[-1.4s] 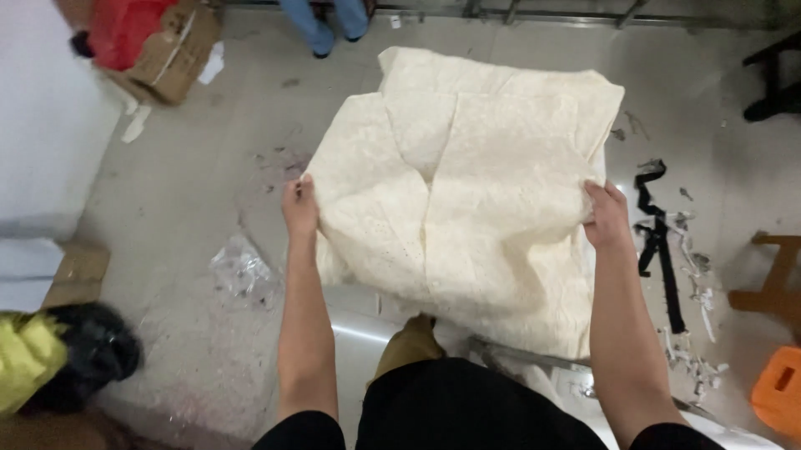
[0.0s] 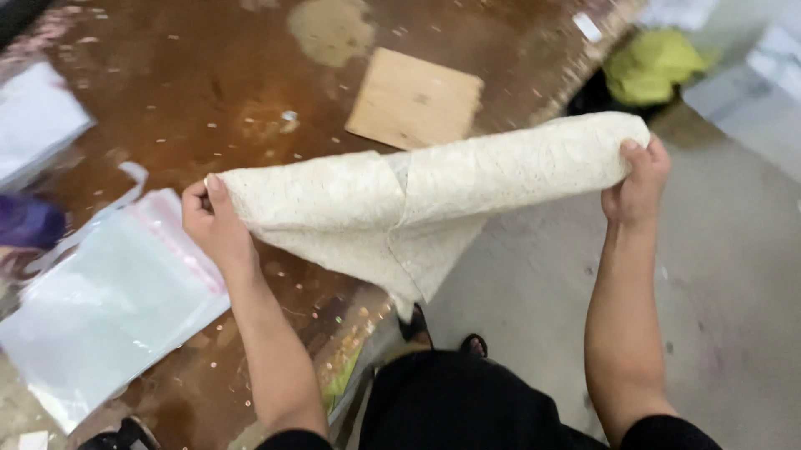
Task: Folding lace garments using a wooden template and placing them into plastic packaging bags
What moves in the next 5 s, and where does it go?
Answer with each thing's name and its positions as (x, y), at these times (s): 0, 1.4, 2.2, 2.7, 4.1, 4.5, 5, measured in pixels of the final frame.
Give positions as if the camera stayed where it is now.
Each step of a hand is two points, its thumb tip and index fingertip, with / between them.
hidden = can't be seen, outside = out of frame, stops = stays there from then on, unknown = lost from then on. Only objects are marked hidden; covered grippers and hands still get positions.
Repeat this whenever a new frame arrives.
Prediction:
cream lace garment: (419, 200) (216, 40) (274, 125) (289, 139) (311, 151) (313, 169) (313, 169)
wooden template board: (414, 103) (414, 103) (414, 103) (414, 103) (444, 69) outside (268, 125)
left hand: (214, 180)/(221, 189) (24, 194)/(34, 211) (234, 253)/(237, 257) (285, 285)/(287, 296) (390, 221)/(381, 199) (393, 232)/(383, 213) (258, 175)/(239, 171)
right hand: (628, 143)/(626, 133) outside (410, 75)/(412, 74) (440, 121)/(449, 125) (449, 68)/(474, 59) (474, 5)/outside (306, 117)/(318, 100)

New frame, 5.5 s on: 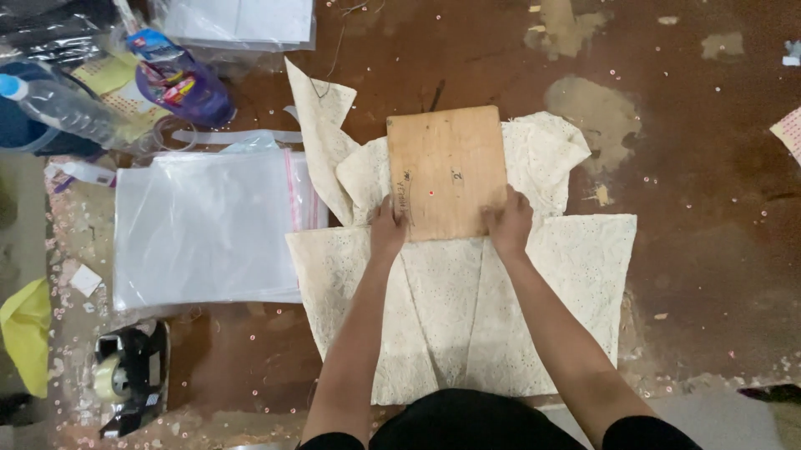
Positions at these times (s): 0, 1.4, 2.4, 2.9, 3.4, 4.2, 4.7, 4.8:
cream lace garment: (461, 265) (476, 277) (478, 265) (504, 271) (506, 276) (505, 265) (499, 254) (498, 255)
wooden template board: (448, 174) (474, 168) stops
left hand: (402, 215)/(388, 197) (465, 388)/(476, 376) (434, 378)/(441, 362) (481, 370)/(485, 360) (460, 422)/(455, 393) (441, 414)/(440, 397) (457, 378)/(452, 369) (457, 378)/(454, 367)
right hand: (486, 211)/(507, 190) (488, 262)/(498, 248) (385, 180)/(383, 182) (478, 238)/(488, 225) (467, 359)/(467, 354) (489, 392)/(482, 384) (428, 254)/(430, 244) (404, 219)/(404, 209)

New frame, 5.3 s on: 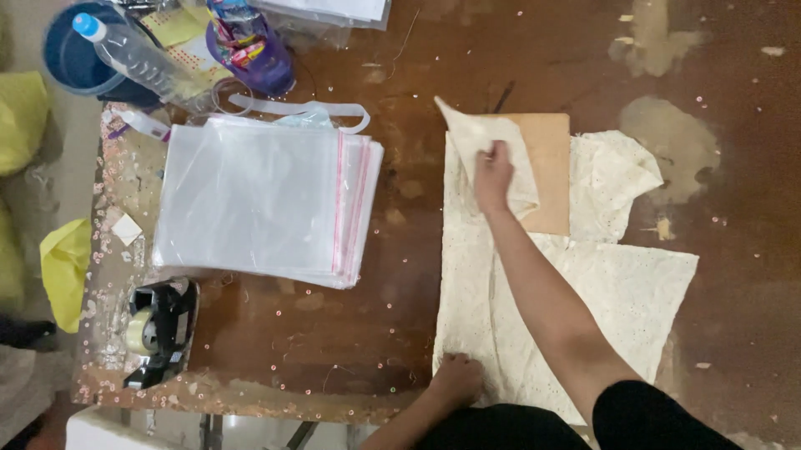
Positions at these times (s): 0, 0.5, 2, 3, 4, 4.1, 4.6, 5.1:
cream lace garment: (544, 262) (550, 283) (542, 302) (547, 292) (526, 291) (524, 294) (525, 277) (548, 279)
left hand: (475, 381)/(473, 374) (488, 394)/(476, 389) (479, 413)/(474, 397) (646, 406)/(670, 409) (486, 401)/(496, 387) (511, 401)/(519, 382) (549, 371)/(541, 346) (558, 385)/(555, 379)
right hand: (485, 158)/(487, 151) (661, 277)/(677, 281) (530, 394)/(529, 390) (682, 281)/(694, 280) (457, 284)/(461, 268) (495, 278)/(498, 264) (658, 154)/(660, 144) (741, 226)/(745, 227)

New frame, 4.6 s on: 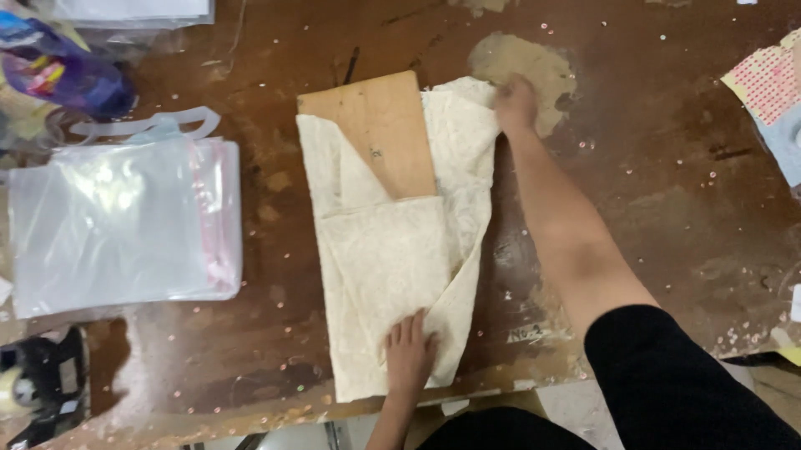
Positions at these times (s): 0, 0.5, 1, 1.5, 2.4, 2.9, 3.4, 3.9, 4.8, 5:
cream lace garment: (398, 244) (407, 241) (398, 247) (374, 255) (377, 272) (377, 267) (368, 243) (362, 235) (366, 228) (371, 229)
left hand: (433, 334)/(422, 310) (438, 345)/(435, 340) (444, 371)/(438, 371) (397, 382)/(395, 382) (380, 402)/(382, 387) (378, 377)/(376, 362) (247, 216)/(247, 233) (178, 253)/(168, 246) (437, 177)/(425, 163) (448, 190)/(439, 163)
right hand: (505, 91)/(508, 81) (582, 147)/(587, 147) (497, 153)/(516, 139) (322, 244)/(318, 216) (439, 407)/(409, 400) (452, 375)/(442, 361) (412, 203)/(406, 178) (369, 110)/(367, 110) (371, 228)/(374, 201) (369, 233)/(371, 202)

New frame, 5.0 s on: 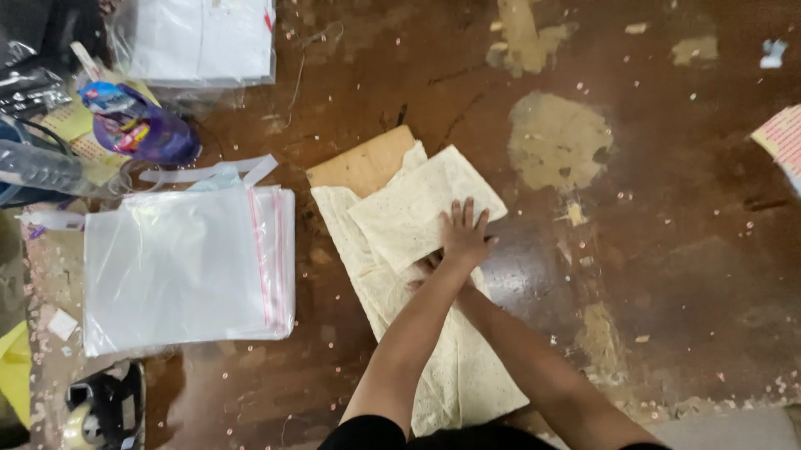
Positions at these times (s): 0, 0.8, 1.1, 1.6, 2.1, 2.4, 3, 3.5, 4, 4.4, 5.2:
cream lace garment: (419, 275) (427, 303) (433, 325) (407, 274) (380, 227) (378, 227) (427, 307) (441, 316) (441, 306) (440, 309) (430, 311)
wooden template board: (364, 162) (364, 162) (364, 162) (364, 162) (364, 162) (350, 163) (480, 358) (475, 368) (482, 363) (483, 385) (476, 388)
left hand: (496, 240)/(485, 213) (383, 381)/(389, 352) (411, 425)/(431, 400) (369, 343)/(375, 339) (316, 240)/(315, 245) (323, 235)/(313, 240) (372, 376)/(373, 366) (405, 390)/(392, 379) (406, 369)/(400, 355) (403, 365)/(382, 357) (459, 263)/(458, 259)
right hand: (418, 279)/(418, 249) (521, 342)/(508, 315) (514, 362)/(485, 355) (467, 275)/(463, 258) (421, 197)/(433, 200) (408, 199)/(422, 194) (478, 244)/(494, 224) (521, 312)/(524, 301) (495, 293)/(494, 286) (506, 285)/(512, 273) (479, 306)/(468, 272)

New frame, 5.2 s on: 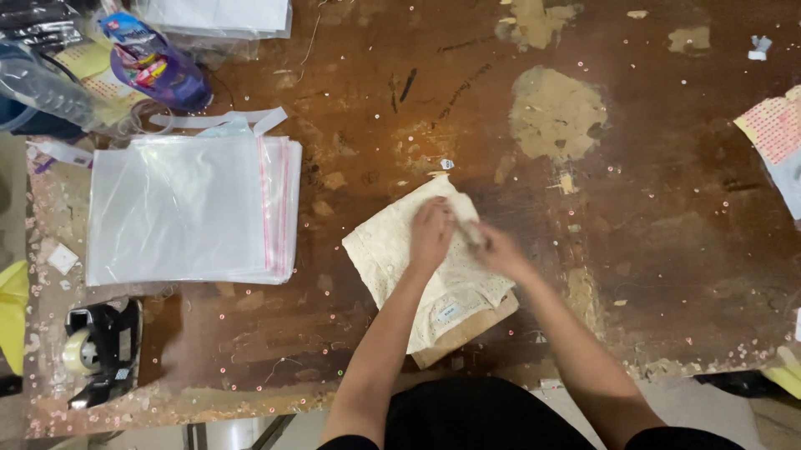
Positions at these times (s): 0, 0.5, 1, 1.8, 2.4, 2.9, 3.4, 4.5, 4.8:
cream lace garment: (428, 260) (430, 270) (431, 260) (441, 304) (457, 313) (439, 284) (406, 251) (569, 383) (533, 368)
wooden template board: (467, 330) (472, 334) (533, 360) (598, 225) stops
clear plastic packaging bag: hidden hidden hidden hidden hidden hidden (183, 208) (413, 278) (430, 255)
left hand: (459, 219)/(457, 216) (464, 251)/(469, 229) (464, 242)/(468, 218) (425, 306)/(401, 285) (437, 329)/(414, 312) (448, 334)/(449, 307) (248, 244)/(245, 242) (475, 310)/(473, 284) (473, 281)/(489, 268)
right hand: (475, 255)/(467, 225) (466, 340)/(466, 345) (591, 398)/(589, 399) (479, 283)/(495, 269) (469, 328)/(477, 297) (428, 286)/(447, 270) (393, 255)/(415, 241) (557, 378)/(571, 367) (536, 368)/(536, 344)

